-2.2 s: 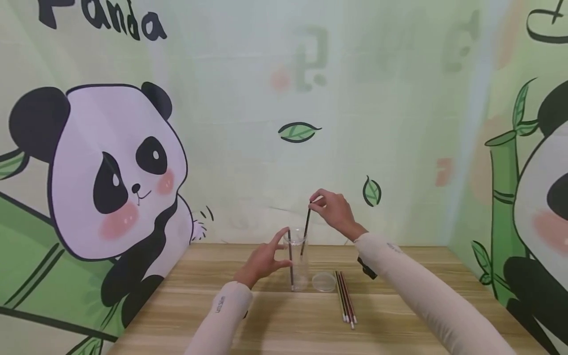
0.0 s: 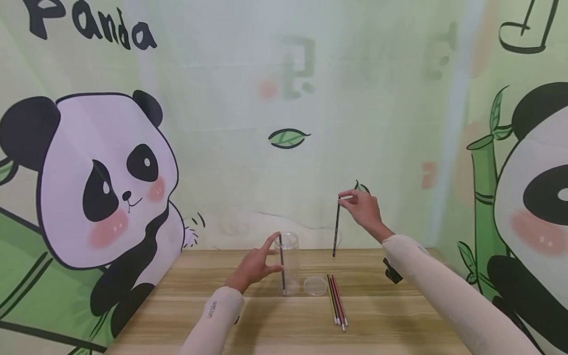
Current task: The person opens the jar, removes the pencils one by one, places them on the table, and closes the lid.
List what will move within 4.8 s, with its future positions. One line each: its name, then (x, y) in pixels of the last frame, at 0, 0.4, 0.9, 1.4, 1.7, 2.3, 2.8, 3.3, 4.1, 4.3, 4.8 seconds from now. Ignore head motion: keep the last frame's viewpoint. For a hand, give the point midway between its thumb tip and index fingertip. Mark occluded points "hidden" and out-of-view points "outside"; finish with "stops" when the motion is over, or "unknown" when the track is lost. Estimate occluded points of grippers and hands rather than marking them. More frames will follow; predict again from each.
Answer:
black striped pencil: (336, 227) (346, 250) (345, 273) (343, 285) (343, 292) (343, 295) stops
right hand: (331, 196) (336, 214) (335, 235) (332, 248) (330, 254) (329, 262) (329, 265) (329, 265) (321, 241) (316, 234) (297, 225)

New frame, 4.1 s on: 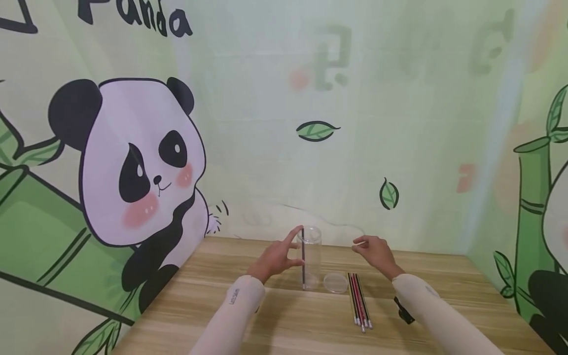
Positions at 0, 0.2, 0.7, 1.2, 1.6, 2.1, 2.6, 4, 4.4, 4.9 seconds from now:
dark blue pencil: (304, 257) (304, 257) (304, 257) (304, 257) (304, 257) (304, 258) (305, 259) (317, 233) (318, 228) (323, 218)
right hand: (344, 240) (340, 233) (320, 222) (308, 221) (302, 226) (299, 228) (299, 227) (314, 201) (318, 196) (324, 188)

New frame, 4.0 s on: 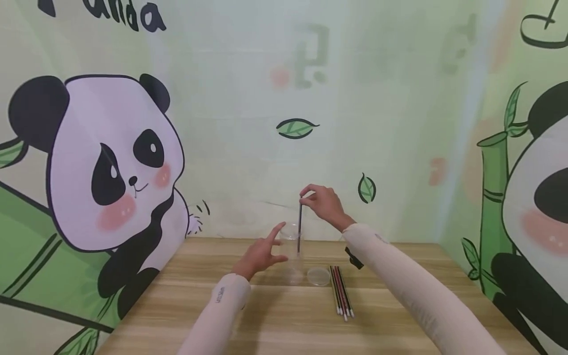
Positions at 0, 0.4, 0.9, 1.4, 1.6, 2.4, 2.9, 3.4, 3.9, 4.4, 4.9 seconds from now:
dark blue pencil: (299, 227) (300, 222) (305, 212) (308, 206) (312, 203) (346, 226) (352, 259) (350, 277) (350, 287) (349, 291) (349, 292)
right hand: (296, 197) (299, 191) (305, 184) (310, 177) (312, 174) (336, 192) (340, 222) (337, 238) (336, 250) (335, 257) (333, 258)

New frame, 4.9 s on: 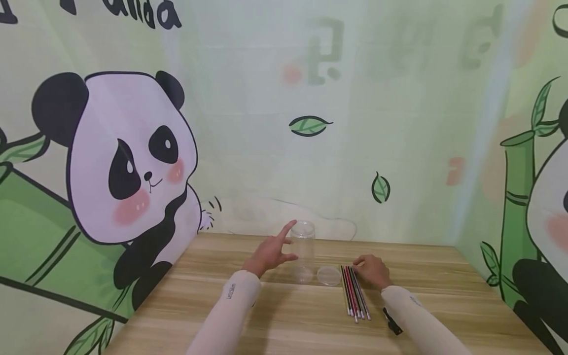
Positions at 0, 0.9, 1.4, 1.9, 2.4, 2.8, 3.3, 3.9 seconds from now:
clear round jar lid: (328, 275) (328, 275) (330, 272) (333, 236) (313, 221) (303, 227) stops
right hand: (345, 258) (322, 262) (321, 265) (323, 233) (303, 218) (297, 223) stops

